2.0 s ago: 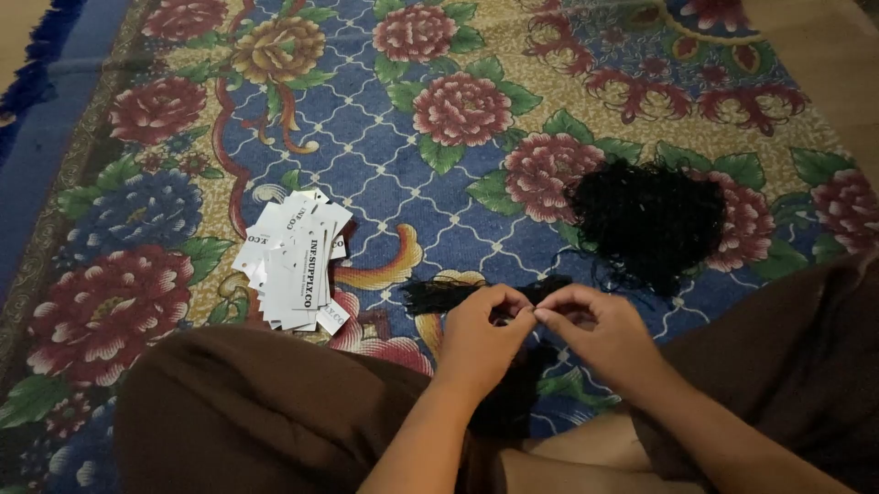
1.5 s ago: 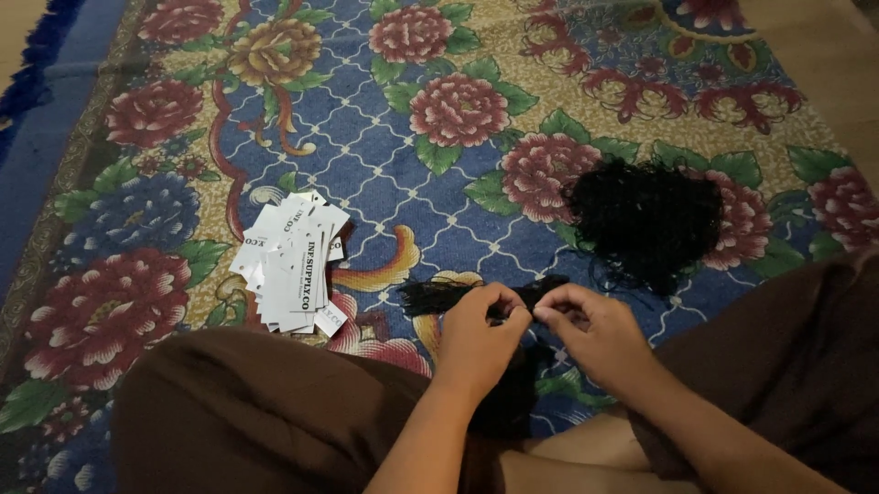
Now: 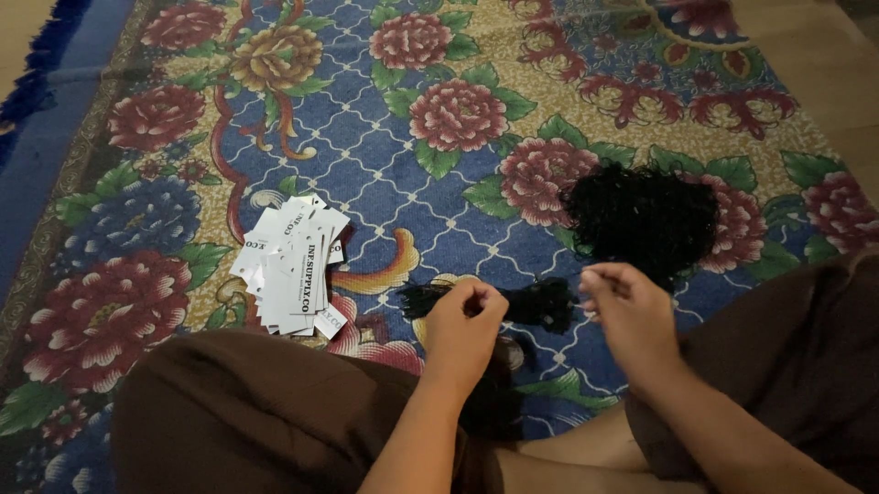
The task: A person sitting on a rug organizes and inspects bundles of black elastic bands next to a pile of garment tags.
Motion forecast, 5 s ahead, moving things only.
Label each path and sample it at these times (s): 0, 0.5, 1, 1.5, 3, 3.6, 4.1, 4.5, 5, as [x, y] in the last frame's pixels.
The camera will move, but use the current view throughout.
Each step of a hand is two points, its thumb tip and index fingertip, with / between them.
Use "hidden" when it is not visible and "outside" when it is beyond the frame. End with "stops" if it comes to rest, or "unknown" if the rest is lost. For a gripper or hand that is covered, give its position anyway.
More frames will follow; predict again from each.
single black elastic band: [541, 290] [529, 282] [507, 278] [490, 279] hidden hidden hidden hidden hidden
single black elastic band: hidden hidden hidden hidden hidden hidden [649, 239] [643, 254] [606, 255]
left hand: [490, 296]/[499, 312] [454, 299]/[456, 311] [423, 294]/[426, 301] [408, 288]/[408, 291] [393, 282]/[393, 289] [444, 274]/[440, 268] [458, 288]/[452, 277] [467, 309]/[468, 292] [474, 315]/[472, 293]
right hand: [585, 277]/[583, 274] [607, 271]/[605, 271] [589, 273]/[589, 270] [567, 282]/[567, 281] [629, 208]/[634, 205] [643, 218]/[645, 215] [660, 237]/[658, 232] [652, 251]/[655, 249] [620, 250]/[619, 240]

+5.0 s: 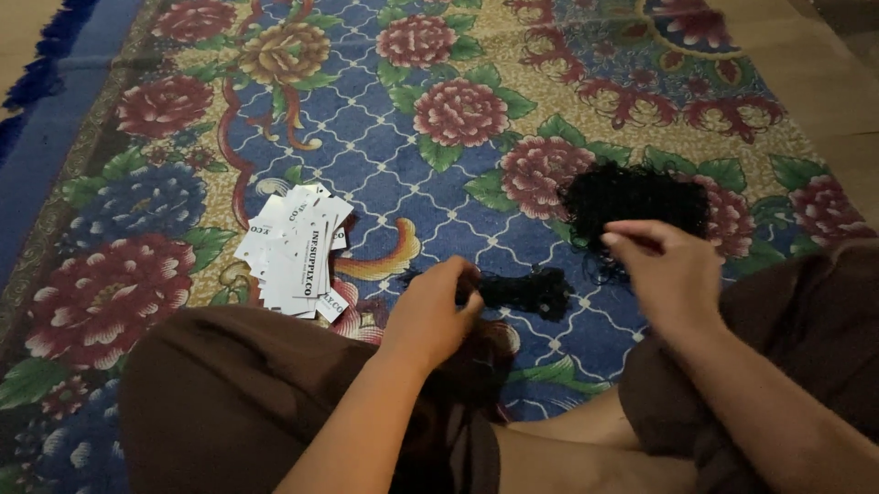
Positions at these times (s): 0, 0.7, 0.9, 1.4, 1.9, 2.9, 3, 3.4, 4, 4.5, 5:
single black elastic band: [602, 247] [495, 281] [503, 284] [513, 272] [506, 265] [486, 278] [485, 276] hidden hidden hidden hidden
left hand: [474, 303]/[471, 282] [501, 297]/[502, 282] [503, 295]/[508, 286] [480, 281]/[486, 276] [425, 270]/[426, 270] [409, 291]/[409, 286] [401, 285]/[406, 283] [396, 279]/[404, 274] [391, 271]/[395, 268] stops
right hand: [614, 243]/[614, 233] [497, 290]/[500, 279] [507, 284]/[503, 274] [543, 270]/[545, 256] [586, 262]/[591, 250] [562, 290]/[563, 275] [563, 280]/[567, 272] [618, 254]/[603, 242] [621, 236]/[633, 209] [705, 216]/[721, 186] [655, 213]/[671, 186]

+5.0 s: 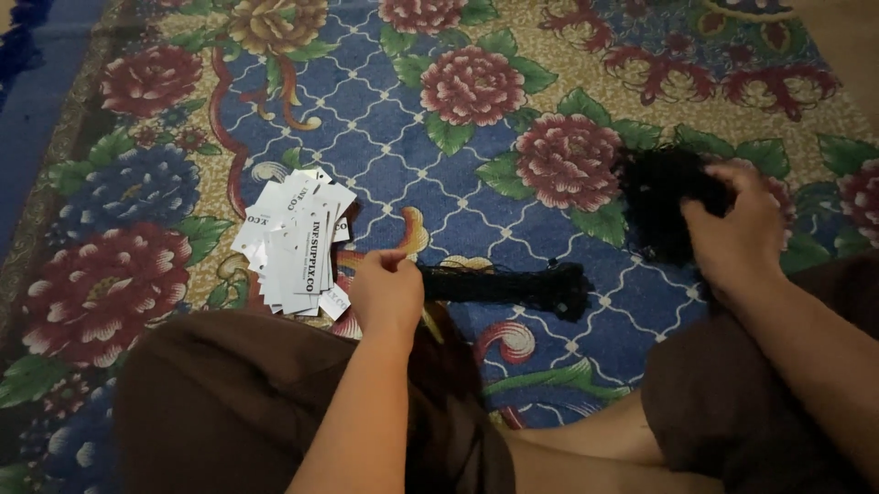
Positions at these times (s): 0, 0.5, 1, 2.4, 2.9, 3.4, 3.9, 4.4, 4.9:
left hand: [404, 267]/[407, 264] [412, 266]/[410, 260] [431, 279]/[436, 257] [425, 280]/[413, 250] [425, 277]/[412, 251] [492, 285]/[491, 258] [530, 305]/[527, 295] [510, 305]/[512, 292] [506, 307]/[508, 293]
right hand: [691, 207]/[711, 176] [730, 212]/[728, 198] [604, 279]/[549, 255] [681, 252]/[670, 254] [673, 234]/[675, 230] [598, 257]/[590, 250] [606, 258]/[594, 248] [696, 241]/[702, 222] [698, 204]/[705, 196]

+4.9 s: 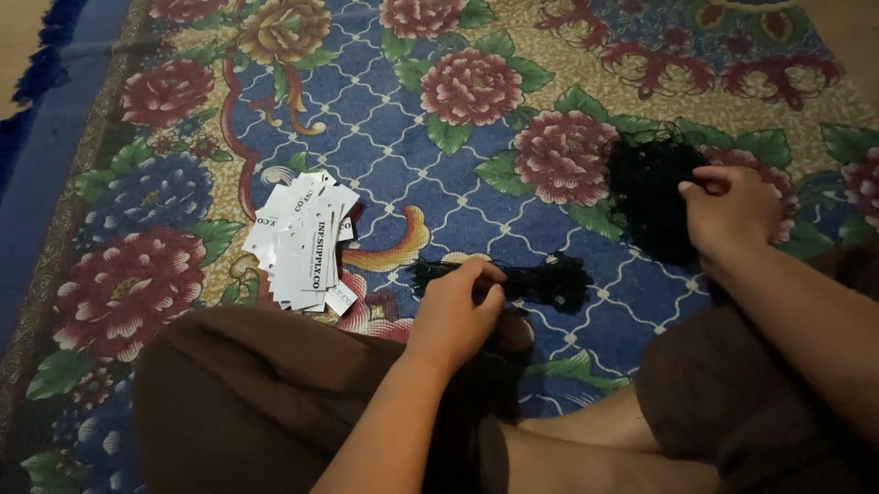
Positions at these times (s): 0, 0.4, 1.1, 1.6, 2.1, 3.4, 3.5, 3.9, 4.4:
single black elastic band: hidden hidden hidden [682, 197] [519, 300] [515, 256] [507, 260] [496, 261] [497, 264]
left hand: [494, 294]/[497, 282] [492, 294]/[496, 281] [492, 295]/[496, 283] [493, 298]/[495, 284] [529, 312]/[545, 287] [430, 260]/[443, 274] [422, 263]/[429, 274] [413, 263]/[406, 266] [421, 271]/[411, 277]
right hand: [690, 191]/[698, 183] [689, 187]/[686, 187] [688, 200]/[689, 193] [694, 195]/[702, 199] [522, 308]/[530, 296] [596, 258]/[599, 256] [591, 263]/[589, 260] [581, 269]/[581, 268] [579, 274]/[584, 274]

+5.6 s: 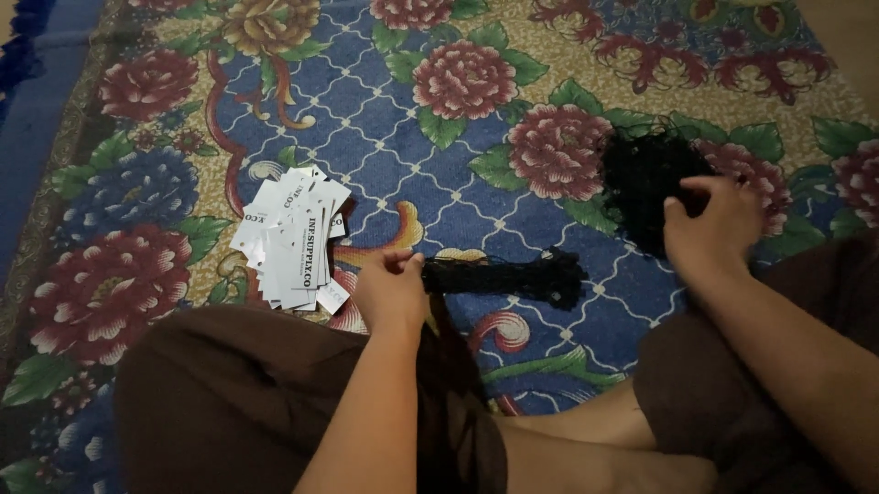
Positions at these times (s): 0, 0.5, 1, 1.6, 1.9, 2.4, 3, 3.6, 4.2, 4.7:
left hand: [414, 261]/[410, 261] [419, 260]/[414, 261] [421, 261]/[418, 263] [423, 263]/[422, 264] [423, 264]/[423, 264] [424, 266]/[423, 265] [425, 268]/[425, 266] stops
right hand: [675, 207]/[687, 190] [677, 185]/[685, 166] [661, 207]/[662, 186] [680, 202]/[685, 196] [673, 200]/[673, 194] [683, 194]/[674, 193] [677, 207]/[677, 195] [667, 212]/[676, 194] [683, 202]/[680, 195] [676, 201]/[671, 183]

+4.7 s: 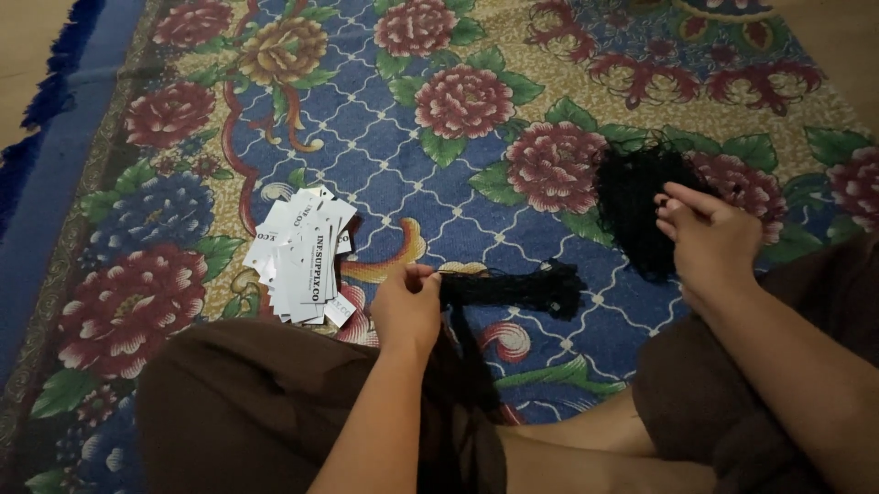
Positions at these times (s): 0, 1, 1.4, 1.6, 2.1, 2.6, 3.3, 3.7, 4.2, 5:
single black elastic band: hidden hidden hidden hidden hidden hidden [616, 212] [617, 209] [625, 203] [672, 212]
left hand: [432, 281]/[432, 280] [434, 279]/[434, 277] [433, 276]/[434, 275] [433, 275]/[433, 274] [432, 279]/[432, 277] [433, 278]/[433, 277] [581, 249]/[575, 222] [620, 216]/[626, 191] [618, 201]/[638, 200] [632, 232]/[644, 251]
right hand: [672, 208]/[667, 191] [673, 217]/[672, 208] [680, 213]/[684, 205] [685, 209]/[689, 203] [696, 202]/[704, 199] [689, 204]/[697, 199] [624, 210]/[636, 206] [623, 207]/[624, 206] [631, 200]/[631, 201] [716, 191]/[715, 192]

